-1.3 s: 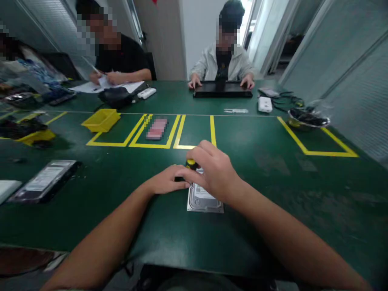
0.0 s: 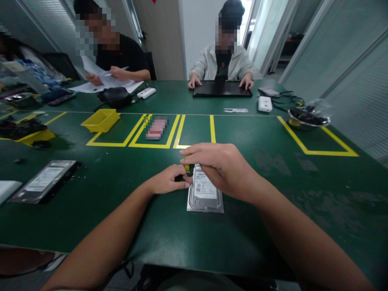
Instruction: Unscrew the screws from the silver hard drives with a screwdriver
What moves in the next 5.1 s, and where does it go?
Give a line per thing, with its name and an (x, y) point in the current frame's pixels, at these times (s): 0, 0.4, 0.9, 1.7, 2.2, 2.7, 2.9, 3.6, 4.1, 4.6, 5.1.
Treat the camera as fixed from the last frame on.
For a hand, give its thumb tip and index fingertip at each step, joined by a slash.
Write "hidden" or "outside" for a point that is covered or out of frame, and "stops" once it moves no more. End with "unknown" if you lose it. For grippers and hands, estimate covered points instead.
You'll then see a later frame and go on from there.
yellow and black screwdriver: (189, 169) (190, 169) (194, 163) (187, 170) (186, 174) (185, 175) (184, 175) (188, 168) (215, 148) (246, 156) (235, 164)
left hand: (191, 185)/(189, 184) (191, 186)/(191, 182) (192, 186)/(190, 185) (191, 186)/(190, 184) (191, 186)/(192, 182) (191, 185)/(191, 183) (191, 186)/(191, 184) (190, 186)/(190, 184) (186, 185)/(188, 180) (186, 175)/(186, 173) (186, 174)/(187, 174)
right hand: (201, 163)/(182, 165) (192, 163)/(181, 159) (179, 167)/(196, 162) (196, 162)/(180, 164) (190, 167)/(175, 165) (182, 172)/(177, 171) (187, 170)/(173, 165) (183, 175)/(178, 164) (204, 155)/(206, 140) (239, 157)/(245, 155) (235, 168)/(238, 166)

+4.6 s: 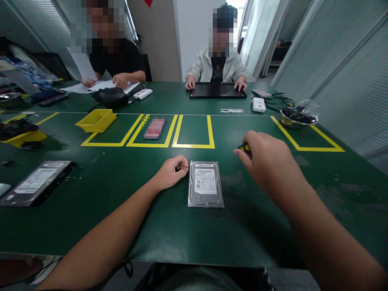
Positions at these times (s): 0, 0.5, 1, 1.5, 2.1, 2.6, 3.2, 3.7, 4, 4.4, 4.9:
yellow and black screwdriver: (244, 150) (233, 160) stops
right hand: (237, 151)/(244, 149) (233, 163)/(236, 161) (232, 164)/(235, 160) (232, 165)/(233, 163) (234, 169)/(234, 164) (311, 171)/(314, 163) (331, 179)/(342, 188) (337, 177)/(347, 181) (342, 178)/(344, 182) (350, 182)/(348, 188) (350, 183)/(350, 189)

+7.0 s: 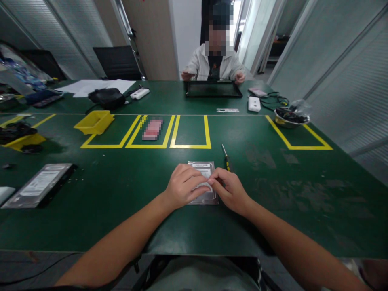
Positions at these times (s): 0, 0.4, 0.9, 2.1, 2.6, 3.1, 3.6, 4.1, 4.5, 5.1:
left hand: (207, 187)/(206, 181) (206, 185)/(207, 184) (198, 176)/(203, 172) (193, 170)/(195, 171) (193, 171)/(195, 172) (193, 174)/(196, 175) (199, 178)/(200, 178) (203, 179)/(202, 180) (205, 176)/(203, 177) (211, 179)/(210, 180)
right hand: (209, 180)/(212, 185) (209, 182)/(211, 188) (209, 191)/(199, 174) (207, 205)/(204, 186) (203, 206)/(202, 185) (204, 205)/(203, 185) (207, 205)/(205, 183) (207, 205)/(205, 183) (208, 206)/(206, 184) (209, 210)/(206, 199)

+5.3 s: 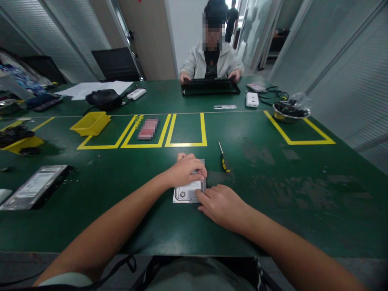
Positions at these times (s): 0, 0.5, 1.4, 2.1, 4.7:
yellow and black screwdriver: (223, 159) (223, 159) (223, 159) (223, 161) (229, 175)
left hand: (204, 177)/(204, 178) (204, 177)/(205, 179) (202, 179)/(205, 178) (195, 176)/(197, 181) (204, 205)/(202, 179)
right hand: (201, 209)/(199, 196) (201, 208)/(199, 196) (202, 209)/(200, 197) (221, 169)/(223, 167) (221, 183)/(226, 174)

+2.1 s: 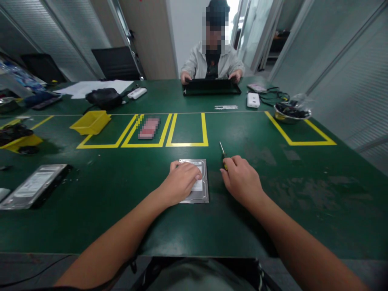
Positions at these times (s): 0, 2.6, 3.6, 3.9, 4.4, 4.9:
yellow and black screwdriver: (225, 161) (233, 175) (218, 160) (217, 160) (211, 161) (210, 160)
left hand: (198, 176)/(199, 181) (206, 205)/(205, 179) (206, 206)/(205, 179) (206, 206)/(204, 180) (207, 208)/(205, 178) (207, 204)/(204, 177)
right hand: (224, 169)/(226, 167) (226, 183)/(231, 174) (213, 162)/(219, 159) (212, 161)/(218, 159) (210, 161)/(209, 158) (211, 161)/(206, 156)

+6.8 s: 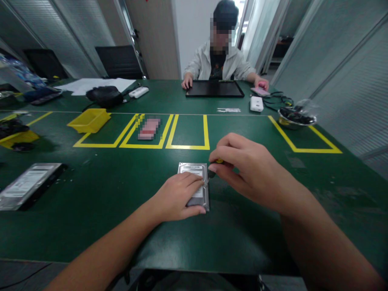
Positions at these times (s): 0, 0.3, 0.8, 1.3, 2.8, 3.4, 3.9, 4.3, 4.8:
right hand: (216, 164)/(214, 168) (221, 166)/(212, 162) (226, 162)/(210, 163) (216, 161)/(210, 160) (224, 164)/(213, 165) (223, 163)/(211, 168) (224, 166)/(207, 170) (225, 166)/(212, 172) (224, 165)/(215, 171)

